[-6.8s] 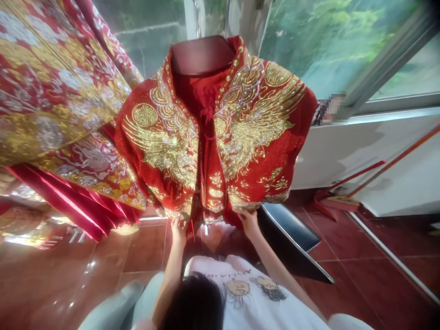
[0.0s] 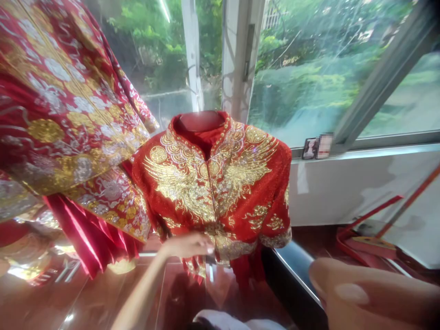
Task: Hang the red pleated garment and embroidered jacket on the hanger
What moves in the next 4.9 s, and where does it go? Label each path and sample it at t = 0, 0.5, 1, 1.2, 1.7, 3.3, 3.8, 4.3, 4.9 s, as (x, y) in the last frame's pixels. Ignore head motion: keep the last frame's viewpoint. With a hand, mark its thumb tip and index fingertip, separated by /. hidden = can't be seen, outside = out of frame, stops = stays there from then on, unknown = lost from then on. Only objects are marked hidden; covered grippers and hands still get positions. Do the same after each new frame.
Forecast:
red jacket with gold phoenix embroidery: (212, 188) (213, 188) (213, 193) (211, 193) (211, 197) (271, 205) (289, 248) (307, 290) (303, 288)
red pleated skirt with gold trim: (206, 139) (206, 139) (206, 139) (206, 139) (206, 139) (193, 198) (210, 199) (209, 192) (208, 192)
left hand: (215, 256)/(215, 257) (149, 145)/(140, 158) (158, 156)/(153, 152) (162, 161)/(148, 152) (162, 161)/(150, 150) (145, 167)/(144, 165) (148, 171)/(144, 169) (166, 182)/(154, 176) (198, 220)/(201, 223)

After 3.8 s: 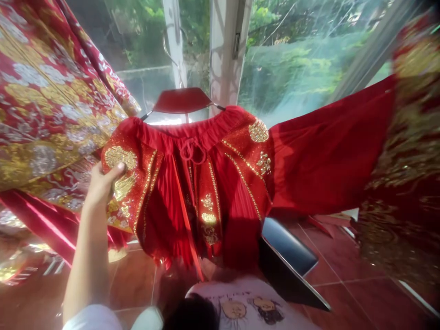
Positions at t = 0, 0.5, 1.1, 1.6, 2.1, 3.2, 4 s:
red jacket with gold phoenix embroidery: (270, 228) (281, 260) (279, 259) (282, 260) (279, 258) (279, 274) (279, 274)
left hand: (125, 161)/(121, 159) (145, 173)/(130, 167) (185, 209)/(188, 211) (184, 163)/(182, 146) (194, 162)/(196, 154) (186, 174)/(188, 177) (191, 171)/(193, 179)

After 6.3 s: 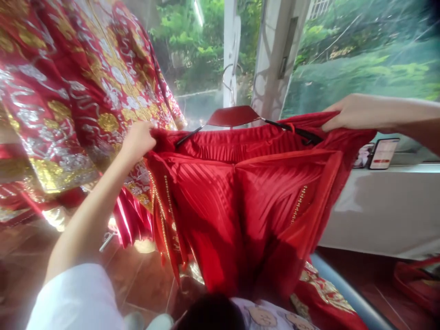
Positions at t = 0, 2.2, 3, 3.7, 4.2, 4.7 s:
red pleated skirt with gold trim: (237, 206) (222, 211) (246, 203) (231, 197) (231, 190) (234, 193)
red-brown hanger with metal hook: (233, 116) (227, 116) (229, 116) (221, 115) (234, 115) (234, 115)
left hand: (151, 139)/(157, 138) (163, 105)/(158, 103) (269, 106)/(257, 118) (261, 97)/(261, 96) (190, 131)/(180, 142) unknown
right hand: (314, 108)/(313, 123) (294, 140)/(302, 158) (321, 129)/(312, 134) (253, 167)/(250, 156) (287, 125)/(280, 128) (297, 121)/(290, 128)

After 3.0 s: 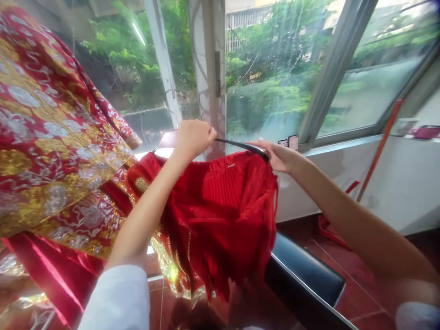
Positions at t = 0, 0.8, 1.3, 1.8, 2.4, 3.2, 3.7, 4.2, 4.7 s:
red pleated skirt with gold trim: (213, 220) (197, 220) (195, 215) (200, 213) (200, 209) (201, 205) (200, 200) (204, 196) (203, 194)
red-brown hanger with metal hook: (180, 139) (171, 141) (183, 140) stops
left hand: (211, 130)/(204, 139) (201, 125)/(202, 122) (140, 161)/(130, 175) unknown
right hand: (252, 144)/(248, 149) (211, 185)/(206, 174) (229, 144)/(224, 146) (235, 139)/(232, 145) (230, 216)/(238, 226) (210, 248)/(208, 248) (207, 238)/(207, 243) (210, 247)/(215, 253) (204, 226)/(210, 232)

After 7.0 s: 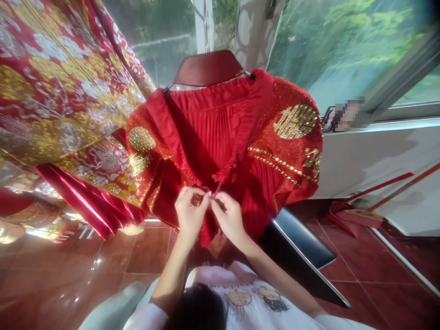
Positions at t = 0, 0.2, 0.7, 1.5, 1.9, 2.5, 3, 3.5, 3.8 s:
red pleated skirt with gold trim: (220, 160) (220, 160) (220, 158) (220, 156) (220, 158) (217, 168) stops
left hand: (206, 193)/(204, 194) (203, 193)/(197, 187) (198, 195)/(197, 191) (175, 186)/(173, 190) unknown
right hand: (211, 199)/(210, 203) (210, 200)/(211, 206) (208, 200)/(207, 203) (207, 201)/(207, 205) (212, 199)/(212, 203) (268, 156)/(263, 160) (244, 148)/(231, 143) (220, 147)/(220, 147) (219, 145)/(218, 149)

